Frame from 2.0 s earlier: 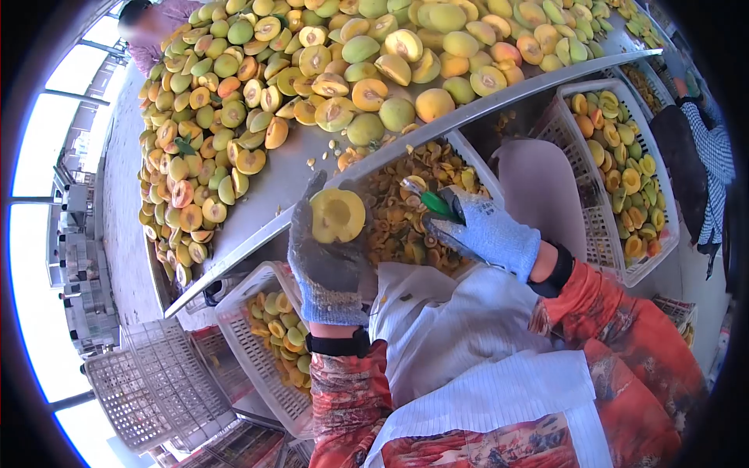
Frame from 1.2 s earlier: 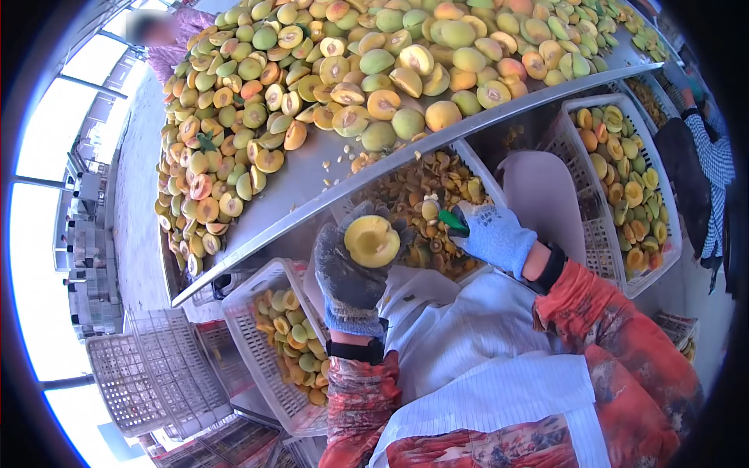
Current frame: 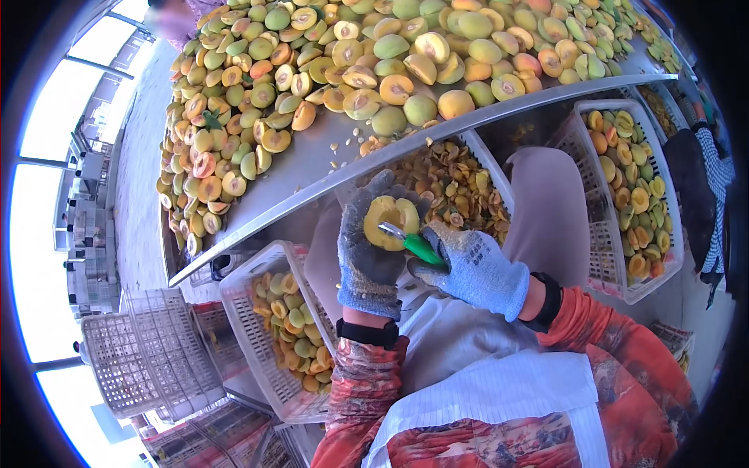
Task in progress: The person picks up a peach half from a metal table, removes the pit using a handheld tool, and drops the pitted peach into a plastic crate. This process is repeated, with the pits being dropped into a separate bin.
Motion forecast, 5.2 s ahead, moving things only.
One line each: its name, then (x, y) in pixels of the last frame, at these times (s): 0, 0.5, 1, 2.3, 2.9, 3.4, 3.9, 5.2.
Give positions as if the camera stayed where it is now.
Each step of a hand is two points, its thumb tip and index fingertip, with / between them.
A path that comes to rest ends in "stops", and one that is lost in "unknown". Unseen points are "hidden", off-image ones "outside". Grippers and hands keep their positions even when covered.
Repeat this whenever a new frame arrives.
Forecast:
green-handled pitting tool: (419, 247) (411, 274) (445, 192) (485, 177) (422, 204) (404, 230) (435, 206) (407, 211)
yellow-green peach half: (389, 121) (389, 121) (389, 121) (410, 120) (378, 182) (373, 205) (323, 227) hidden
yellow peach half: (360, 104) (360, 104) (360, 104) (360, 104) (360, 104) (360, 104) (360, 104) (353, 201)
left hand: (357, 200)/(381, 181) (360, 203)/(377, 191) (265, 283)/(257, 273) (409, 129)/(395, 108) (351, 169)/(372, 155) (385, 199)/(354, 167) (299, 218)/(305, 201) (321, 182)/(343, 165)
right hand: (419, 269)/(427, 243) (410, 291)/(410, 260) (447, 214)/(452, 185) (481, 195)/(484, 165) (432, 222)/(441, 206) (406, 254)/(415, 229) (442, 194)/(422, 230) (415, 234)/(422, 208)

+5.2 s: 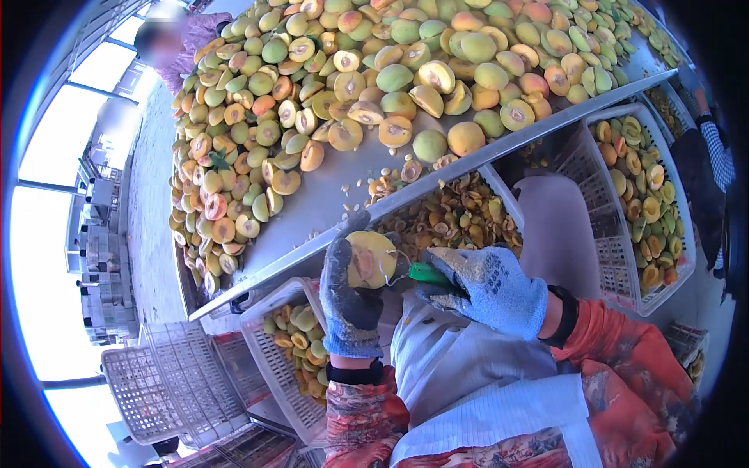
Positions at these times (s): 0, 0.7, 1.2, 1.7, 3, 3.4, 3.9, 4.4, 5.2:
green-handled pitting tool: (424, 273) (408, 339) (394, 314) (392, 342) (451, 253) (432, 269) (412, 304) (405, 338) (484, 217)
yellow peach half: (370, 259) (371, 333) (368, 309) (372, 322) (425, 264) (406, 289) (384, 296) (378, 310) hidden
left hand: (337, 248)/(357, 223) (370, 328)/(368, 291) (337, 290)/(349, 276) (351, 294)/(359, 284) (424, 294)/(399, 229) (420, 290)/(397, 260) (353, 290)/(377, 256) (342, 299)/(356, 266) (409, 129)/(390, 127)
right hand: (432, 294)/(438, 268) (409, 363)/(427, 336) (423, 336)/(409, 298) (401, 371)/(402, 352) (446, 267)/(433, 244) (429, 293)/(435, 271) (421, 321)/(426, 295) (409, 362)/(403, 341) (484, 233)/(483, 210)

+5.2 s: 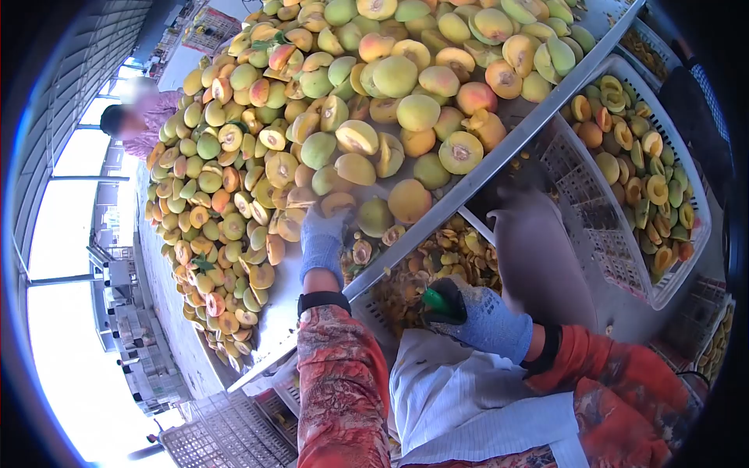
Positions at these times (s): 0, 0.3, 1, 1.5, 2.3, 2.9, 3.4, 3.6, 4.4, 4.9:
green-handled pitting tool: (435, 300) (434, 294) (389, 410) (385, 397) (387, 416) (403, 359) (379, 404) (387, 379) (440, 303) (380, 404)
orange peach half: (338, 205) (300, 262) (355, 426) (361, 403) (364, 398) (339, 381) (337, 411) (317, 420) hidden hidden
green-skinned peach half: (374, 216) (374, 216) (374, 216) (374, 216) (374, 216) (374, 216) (374, 216) (374, 216) (332, 255) (352, 397)
left hand: (346, 209)/(329, 208) (310, 263)/(306, 246) (346, 415)/(352, 392) (341, 392)/(348, 374) (332, 384)/(352, 360) (313, 373)/(328, 354) (332, 401)/(327, 382) (308, 405)/(303, 394) (326, 251)/(320, 230) (315, 389)/(332, 364)
right hand: (435, 320)/(436, 289) (437, 320)/(431, 294) (396, 429)/(404, 406) (407, 407)/(396, 387) (391, 442)/(382, 423) (413, 369)/(409, 350) (394, 411)/(383, 393) (393, 399)/(392, 376) (442, 327)/(437, 294) (386, 420)/(398, 401)

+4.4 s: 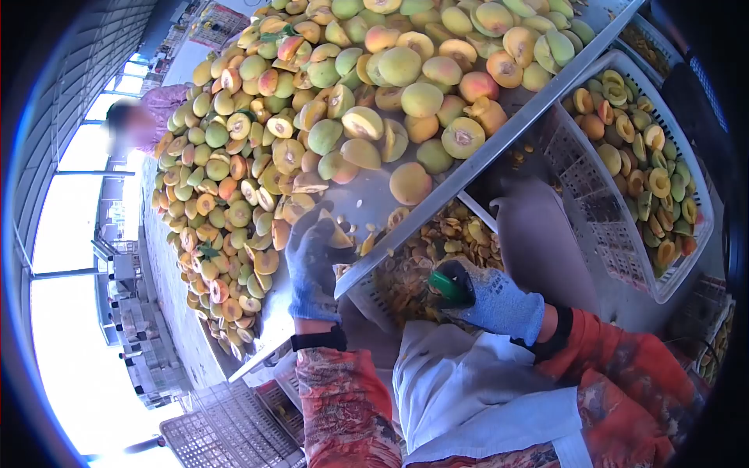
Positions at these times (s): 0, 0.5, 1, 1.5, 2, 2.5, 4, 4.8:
green-handled pitting tool: (442, 283) (380, 385) (387, 412) (388, 402) (387, 407) (379, 388) (422, 325) (466, 273)
green-skinned peach half: (336, 234) (349, 383) (353, 419) (355, 405) (365, 395) (348, 366) hidden hidden
orange peach half: (411, 183) (411, 183) (411, 183) (411, 183) (411, 183) (411, 183) (411, 183) (345, 224)
left hand: (330, 229)/(325, 210) (314, 368)/(333, 343) (345, 412)/(350, 381) (321, 389)/(337, 368) (336, 379)/(350, 360) (317, 345)/(348, 326) (300, 381)/(292, 369) (323, 229)/(336, 196)
right hand: (444, 308)/(439, 275) (385, 402)/(399, 381) (388, 433)/(394, 408) (398, 414)/(390, 394) (393, 436)/(394, 417) (390, 415)/(378, 404) (416, 344)/(419, 317) (469, 298)/(456, 262)

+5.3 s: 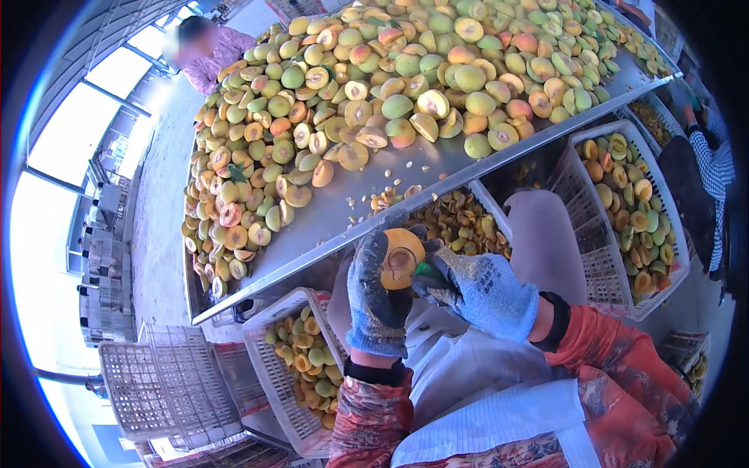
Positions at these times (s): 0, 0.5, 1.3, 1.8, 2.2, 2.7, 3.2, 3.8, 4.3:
green-handled pitting tool: (423, 269) (443, 302) (437, 282) (448, 253) (453, 238) (447, 246) (423, 282) (424, 283) (451, 233)
orange peach half: (399, 257) (396, 263) (413, 258) (385, 239) (433, 242) (409, 259) (398, 266) (333, 303) hidden
left hand: (371, 237)/(400, 217) (393, 258)/(372, 228) (397, 230)/(405, 222) (361, 215)/(384, 207) (455, 275)/(418, 211) (387, 240)/(406, 231) (371, 251)/(392, 235) (329, 290)/(323, 276) (373, 145)/(370, 109)
right hand: (424, 290)/(441, 274) (433, 290)/(422, 311) (442, 314)/(427, 306) (447, 284)/(436, 267) (451, 248)/(433, 237) (446, 263)/(448, 239) (433, 299)/(435, 277) (424, 309)/(411, 283) (455, 249)/(456, 222)

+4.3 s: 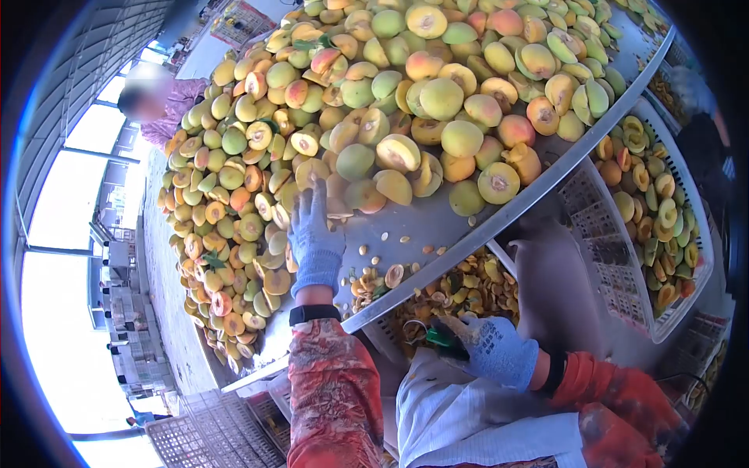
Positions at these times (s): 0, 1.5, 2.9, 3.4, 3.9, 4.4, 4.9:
green-handled pitting tool: (439, 337) (392, 451) (413, 410) (412, 414) (409, 411) (394, 424) (401, 437)
pale yellow peach half: (337, 208) (359, 446) (388, 421) (384, 427) (384, 418) (376, 404) (381, 422)
left hand: (335, 226)/(318, 183) (341, 457)/(335, 426) (376, 426)/(375, 404) (373, 439)/(364, 411) (364, 425)/(370, 395) (348, 400)/(356, 380) (352, 414)/(367, 396)
right hand: (445, 356)/(444, 322) outside/(392, 450) (439, 425)/(422, 398) (436, 434)/(416, 402) (438, 435)/(425, 397) (399, 451)/(404, 436) (407, 459)/(407, 448)

